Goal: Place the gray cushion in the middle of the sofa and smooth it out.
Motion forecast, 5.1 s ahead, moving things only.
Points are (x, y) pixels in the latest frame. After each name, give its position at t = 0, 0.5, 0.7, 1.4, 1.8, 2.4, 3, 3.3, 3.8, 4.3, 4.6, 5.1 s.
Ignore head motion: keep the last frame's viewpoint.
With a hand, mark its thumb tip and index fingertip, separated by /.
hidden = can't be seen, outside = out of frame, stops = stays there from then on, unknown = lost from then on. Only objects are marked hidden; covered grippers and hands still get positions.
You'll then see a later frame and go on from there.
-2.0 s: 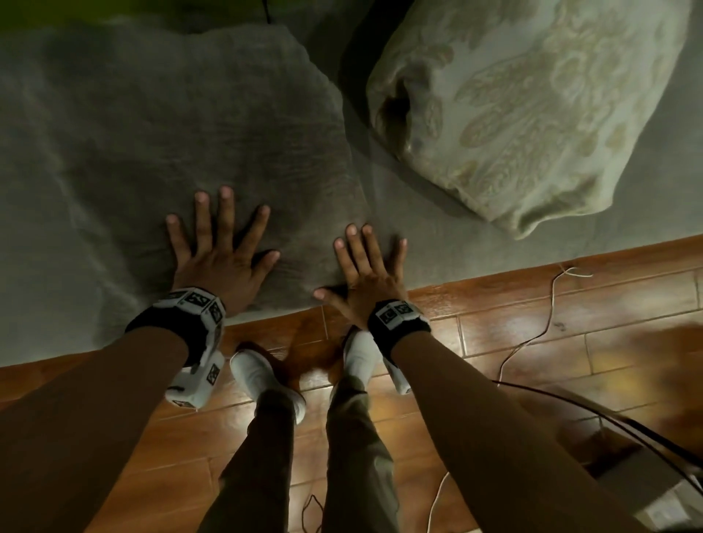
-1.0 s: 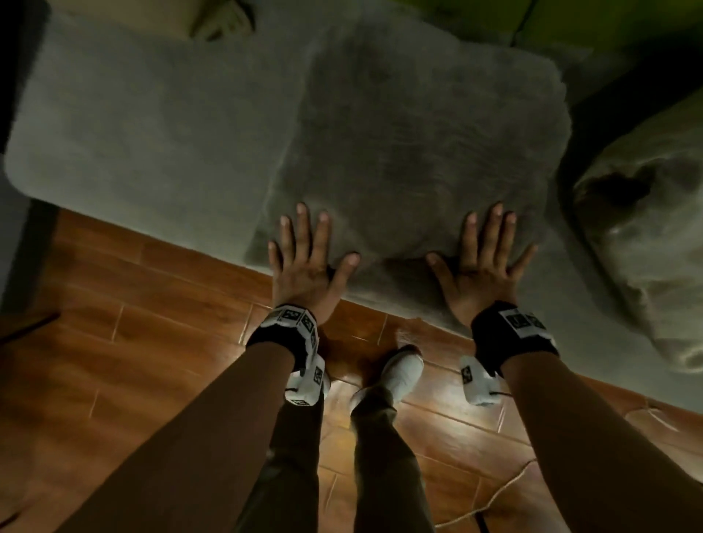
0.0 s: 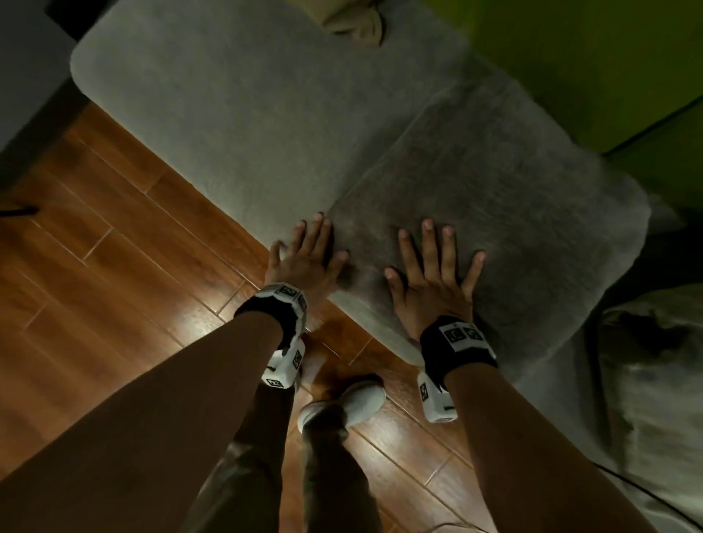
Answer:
gray cushion: (483, 220) (496, 234) (519, 241) (483, 241) (490, 251) (503, 254) (529, 224) (501, 220) (487, 228) (479, 236) (501, 231) (506, 229)
left hand: (347, 252)/(331, 220) (294, 224)/(300, 214) (418, 244)/(416, 185) (475, 322)/(494, 265) (476, 325)/(493, 263) (490, 275)/(515, 204) (538, 126)/(532, 101) (515, 142)/(534, 108) (500, 63)/(480, 94) (448, 119)/(438, 127) (472, 93)/(477, 102) (481, 46)/(481, 40)
right hand: (391, 271)/(407, 231) (408, 310)/(434, 259) (515, 345)/(600, 325) (468, 366)/(525, 344) (540, 437)/(590, 404) (518, 300)/(546, 252) (669, 232)/(691, 183) (586, 231)/(616, 191) (702, 198)/(633, 230) (623, 228)/(607, 217) (688, 220)/(687, 222) outside

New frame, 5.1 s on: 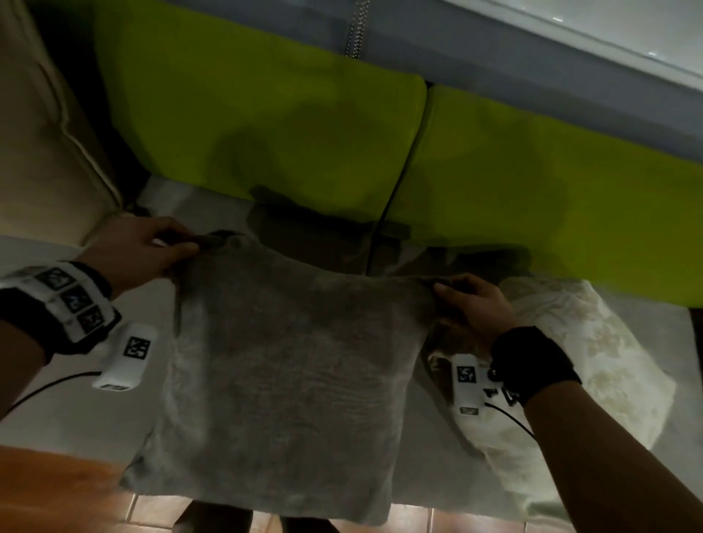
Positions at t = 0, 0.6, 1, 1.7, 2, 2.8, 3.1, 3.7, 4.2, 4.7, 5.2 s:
gray cushion: (291, 371) (296, 374) (295, 366) (291, 383) (283, 373) (288, 349) (292, 341) (300, 349) (291, 349) (289, 358) (293, 351)
left hand: (200, 247)/(198, 241) (215, 246)/(211, 244) (212, 235)/(192, 223) (232, 289)/(208, 310) (174, 234)/(180, 246) (248, 337)/(261, 277) (257, 317)/(267, 263) (244, 319)/(252, 242) (278, 342)/(287, 296) (205, 307)/(173, 280) (253, 404)/(245, 326)
right hand: (436, 285)/(435, 287) (430, 274)/(429, 276) (447, 281)/(437, 258) (427, 291)/(429, 272) (436, 280)/(437, 264) (333, 331)/(334, 289) (339, 318)/(346, 275) (358, 308)/(394, 269) (320, 350)/(322, 303) (380, 321)/(415, 291) (312, 401)/(329, 338)

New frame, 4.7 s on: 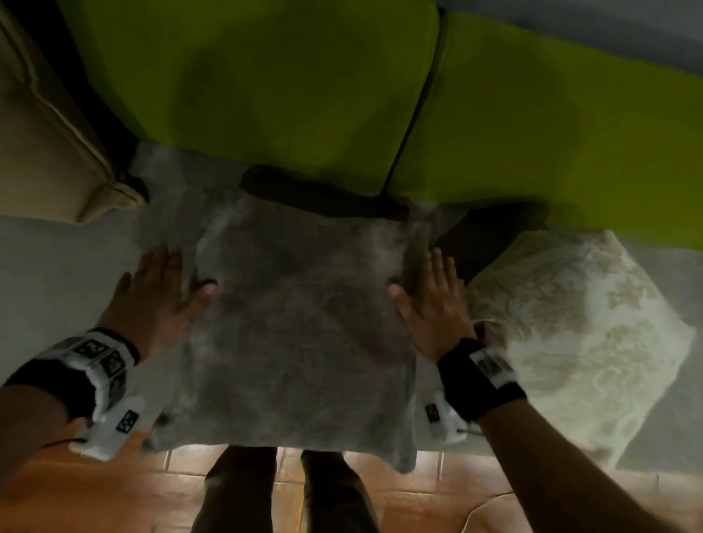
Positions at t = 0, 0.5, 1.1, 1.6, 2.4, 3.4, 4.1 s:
gray cushion: (302, 324) (305, 317) (302, 328) (304, 335) (301, 345) (308, 332) (306, 331)
left hand: (212, 278)/(176, 251) (270, 370)/(254, 294) (256, 382)/(231, 285) (263, 414)/(258, 325) (232, 428)/(237, 363) (189, 205)/(174, 201) (214, 178)/(217, 189)
right hand: (392, 283)/(427, 250) (327, 364)/(341, 302) (368, 358)/(420, 281) (354, 389)/(398, 327) (371, 450)/(402, 383) (436, 220)/(446, 211) (416, 231)/(422, 240)

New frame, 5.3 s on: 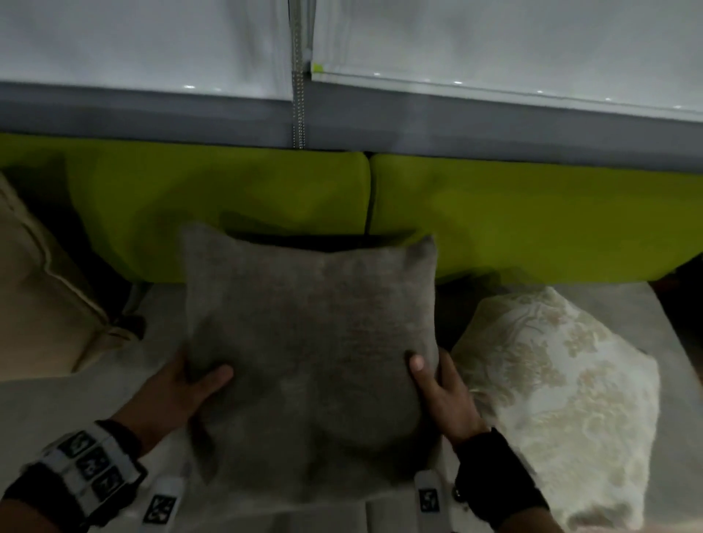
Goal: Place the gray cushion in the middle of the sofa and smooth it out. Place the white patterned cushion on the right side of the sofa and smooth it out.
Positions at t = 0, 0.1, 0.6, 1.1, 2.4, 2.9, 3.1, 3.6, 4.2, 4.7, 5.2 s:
gray cushion: (313, 363) (319, 311) (330, 263) (329, 271) (399, 309) stops
white floral patterned cushion: (560, 401) (560, 401) (560, 401) (560, 401) (563, 393) (614, 385) (597, 387) (588, 381) (571, 372) (579, 376) (586, 378)
left hand: (229, 376)/(222, 333) (231, 353)/(217, 291) (273, 328)/(256, 272) (278, 326)/(256, 277) (570, 346)/(494, 323) (624, 429)/(555, 380) (581, 417)/(538, 383) (562, 481)/(569, 483) (574, 477)/(559, 453) (568, 481)/(555, 465) (565, 494)/(575, 492)
right hand: (416, 364)/(422, 336) (415, 346)/(437, 298) (391, 333)/(432, 258) (384, 320)/(428, 264) (687, 438)/(644, 433) outside outside/(701, 393) outside (673, 459)/(659, 447) outside outside

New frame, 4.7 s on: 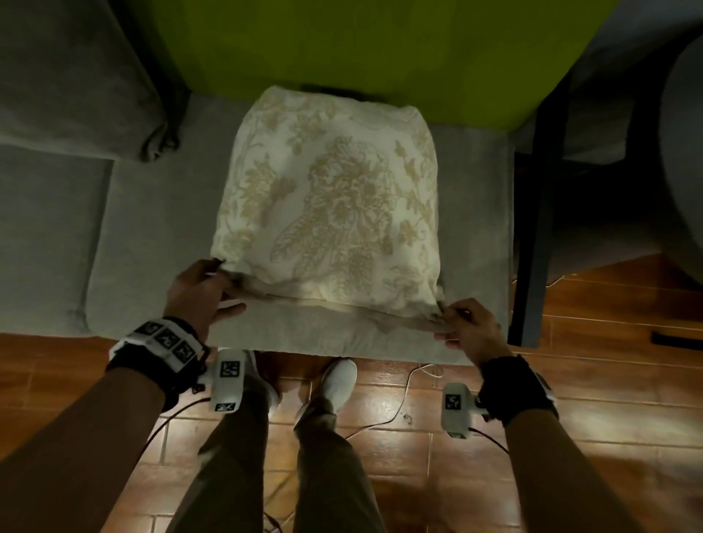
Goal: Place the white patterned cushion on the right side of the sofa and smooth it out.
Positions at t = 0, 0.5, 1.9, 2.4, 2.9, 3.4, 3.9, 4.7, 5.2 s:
white floral patterned cushion: (332, 203) (334, 204) (329, 216) (330, 212) (330, 206) (321, 213) (326, 210) (315, 215) (328, 218)
left hand: (233, 278)/(234, 266) (224, 287)/(230, 286) (327, 282)/(304, 204) (333, 278)/(313, 203) (334, 275)/(310, 201) (265, 305)/(242, 275) (215, 286)/(210, 286) (318, 292)/(299, 215) (310, 305)/(280, 229)
right hand: (446, 309)/(447, 313) (441, 305)/(438, 314) (343, 262)/(369, 225) (374, 312)/(401, 277) (331, 274)/(346, 225) (316, 277)/(343, 229) (266, 302)/(256, 242) (324, 294)/(364, 221) (339, 313)/(384, 245)

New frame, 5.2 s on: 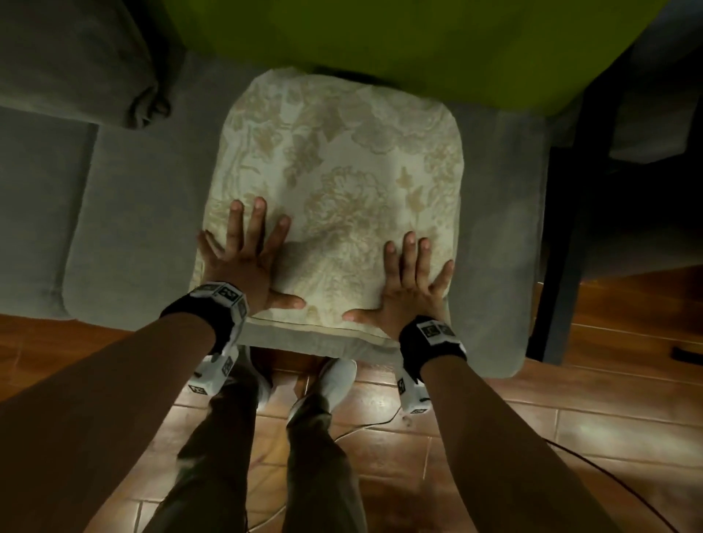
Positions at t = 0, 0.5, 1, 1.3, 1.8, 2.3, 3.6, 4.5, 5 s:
left hand: (308, 302)/(279, 213) (322, 267)/(319, 207) (304, 303)/(296, 244) (222, 293)/(214, 266) (176, 286)/(174, 284) (265, 200)/(240, 127) (266, 64)/(264, 77) (241, 46)/(241, 53) (192, 7)/(196, 0)
right hand: (342, 313)/(398, 238) (332, 268)/(357, 212) (372, 342)/(404, 293) (426, 341)/(426, 310) (452, 321)/(449, 339) (437, 228)/(459, 171) (459, 122)/(446, 124) (515, 99)/(523, 105) (513, 90)/(527, 88)

